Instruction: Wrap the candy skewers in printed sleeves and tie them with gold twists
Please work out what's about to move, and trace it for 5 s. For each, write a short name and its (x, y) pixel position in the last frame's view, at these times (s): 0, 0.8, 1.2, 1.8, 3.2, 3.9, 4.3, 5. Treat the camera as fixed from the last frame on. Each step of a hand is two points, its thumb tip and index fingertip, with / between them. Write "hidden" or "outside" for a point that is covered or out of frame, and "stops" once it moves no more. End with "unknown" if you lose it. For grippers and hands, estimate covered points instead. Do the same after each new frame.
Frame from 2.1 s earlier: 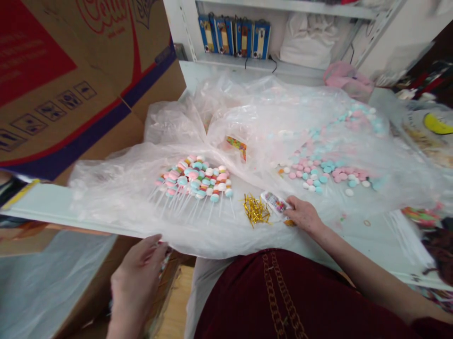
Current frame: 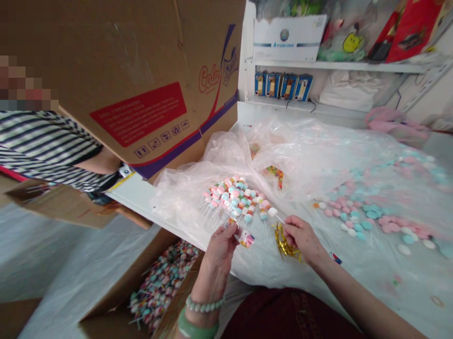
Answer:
clear printed sleeve: (241, 234) (228, 236) (221, 232) (250, 259) (243, 247) (247, 240) (248, 239) (257, 238)
pink and white candy skewer: (268, 208) (265, 230) (265, 230) (265, 230) (264, 238) (261, 243) (259, 243) (271, 227)
left hand: (238, 223)/(236, 229) (234, 230)/(228, 230) (238, 236)/(230, 236) (266, 245)/(268, 245) (250, 229)/(248, 225) (249, 238)/(249, 233) (253, 231)/(254, 231) (261, 219)/(264, 224)
right hand: (285, 227)/(286, 232) (264, 201)/(262, 204) (258, 189)/(260, 191) (268, 247)/(272, 253) (286, 249)/(280, 252) (275, 253)/(276, 261) (273, 256)/(273, 264) (267, 253)/(272, 242)

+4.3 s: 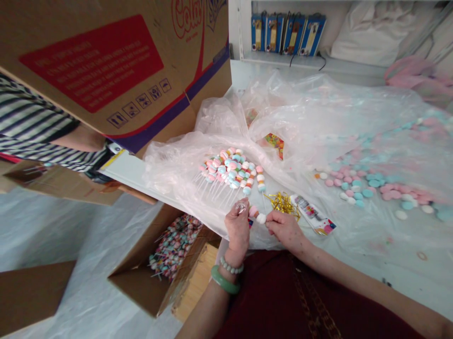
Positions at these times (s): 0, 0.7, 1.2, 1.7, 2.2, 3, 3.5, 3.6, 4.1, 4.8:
clear printed sleeve: (243, 211) (251, 209) (256, 201) (256, 201) (252, 199) (244, 200) (245, 198) (244, 198) (249, 196) (251, 197)
pink and white candy skewer: (256, 214) (267, 199) (278, 190) (277, 187) (271, 192) (266, 212) stops
left hand: (248, 203)/(250, 203) (257, 191)/(259, 196) (264, 196)/(263, 193) (264, 198)/(260, 203) (246, 194)/(247, 196) (235, 190)/(238, 192) (247, 194)/(248, 195) (246, 193)/(248, 195) (252, 195)/(253, 194) (258, 196)/(259, 198)
right hand: (268, 225)/(268, 231) (262, 223)/(267, 213) (270, 209)/(272, 205) (270, 205)/(273, 203) (278, 208)/(279, 209) (282, 223)/(284, 231) (279, 220)/(285, 230) (277, 222)/(285, 232) (277, 225)/(278, 230) (275, 225)/(279, 233)

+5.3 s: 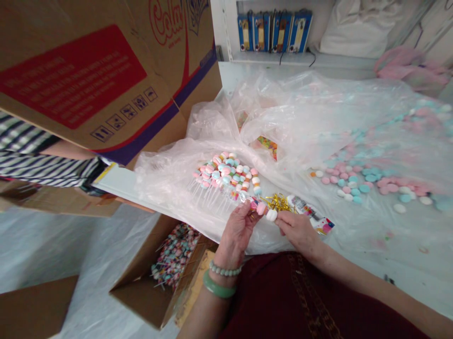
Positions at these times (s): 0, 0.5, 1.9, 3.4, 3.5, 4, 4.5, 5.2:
clear printed sleeve: (247, 200) (245, 202) (244, 202) (240, 204) (240, 204) (242, 203) (237, 201) (240, 203)
pink and white candy skewer: (263, 209) (260, 213) (260, 211) (257, 215) (255, 213) (253, 213) (252, 213) (256, 212)
left hand: (251, 200)/(254, 205) (249, 202)/(251, 208) (246, 198)/(250, 201) (240, 197)/(247, 200) (239, 197)/(247, 200) (241, 197)/(249, 200) (238, 197)/(240, 192) (241, 196)/(250, 200)
right hand: (276, 221)/(279, 232) (273, 229)/(275, 233) (275, 221)/(273, 227) (268, 229)/(275, 228) (267, 229)/(275, 227) (266, 231)/(272, 228) (266, 229)/(268, 226) (271, 220)/(272, 228)

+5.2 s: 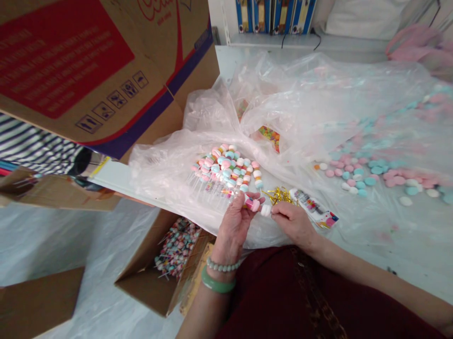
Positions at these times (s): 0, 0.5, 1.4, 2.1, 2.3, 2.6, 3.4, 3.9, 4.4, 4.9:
pink and white candy skewer: (258, 206) (255, 207) (257, 205) (257, 205) (254, 207) (255, 207) (250, 206) (247, 202) (245, 205) (247, 199)
left hand: (242, 190)/(251, 194) (238, 189)/(238, 186) (243, 192)/(246, 192) (243, 190)/(248, 193) (245, 190)/(250, 196) (237, 190)/(248, 198) (235, 190)/(238, 186) (235, 188)/(237, 186) (233, 189)/(239, 189) (237, 187)/(245, 189)
right hand: (274, 215)/(274, 222) (268, 221)/(270, 222) (271, 215)/(273, 221) (269, 223)/(276, 220) (266, 223)/(273, 221) (270, 218)/(276, 216) (264, 220)/(266, 221) (268, 219)/(270, 224) (265, 225)/(271, 223) (261, 216)/(267, 219)

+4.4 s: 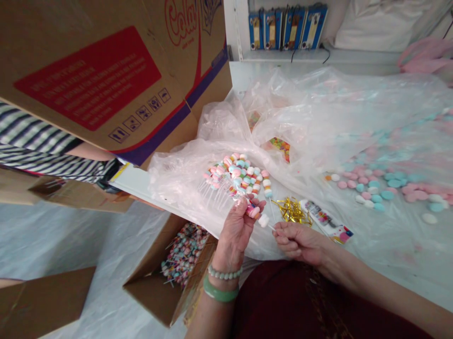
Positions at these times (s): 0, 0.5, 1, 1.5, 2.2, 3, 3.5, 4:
clear printed sleeve: (244, 203) (249, 200) (243, 207) (257, 210) (265, 207) (254, 206) (257, 203) (254, 201)
pink and white candy skewer: (256, 214) (258, 208) (254, 217) (266, 222) (273, 218) (266, 213) (265, 209) (265, 209)
left hand: (245, 197)/(250, 197) (249, 196)/(257, 198) (242, 194)/(245, 193) (251, 193)/(260, 192) (262, 197)/(269, 199) (251, 198)/(258, 200) stops
right hand: (276, 236)/(282, 235) (272, 226)/(278, 230) (271, 227)/(276, 233) (266, 219)/(265, 226) (271, 210)/(269, 218) (280, 224)/(281, 220) (274, 225)/(276, 219) (273, 218)/(277, 220)

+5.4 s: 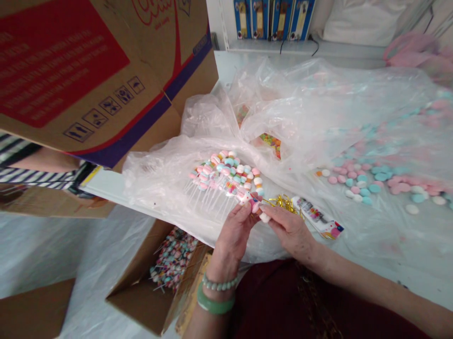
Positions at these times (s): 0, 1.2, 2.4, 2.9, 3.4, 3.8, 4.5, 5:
clear printed sleeve: (248, 200) (233, 206) (226, 206) (230, 200) (234, 198) (227, 200) (224, 200) (229, 195)
pink and white candy skewer: (258, 211) (244, 213) (242, 211) (245, 208) stops
left hand: (250, 201)/(255, 196) (227, 196)/(237, 199) (227, 199)/(230, 197) (234, 199)/(241, 198) (236, 200)/(242, 194) (223, 189)/(229, 193) (216, 191)/(222, 188) (225, 190)/(235, 188)
right hand: (269, 223)/(255, 212) (258, 231)/(264, 231) (257, 223)/(262, 224) (257, 218)/(262, 221) (255, 218)/(261, 223) (254, 222)/(258, 223) (255, 221)/(259, 224) (256, 218)/(260, 224)

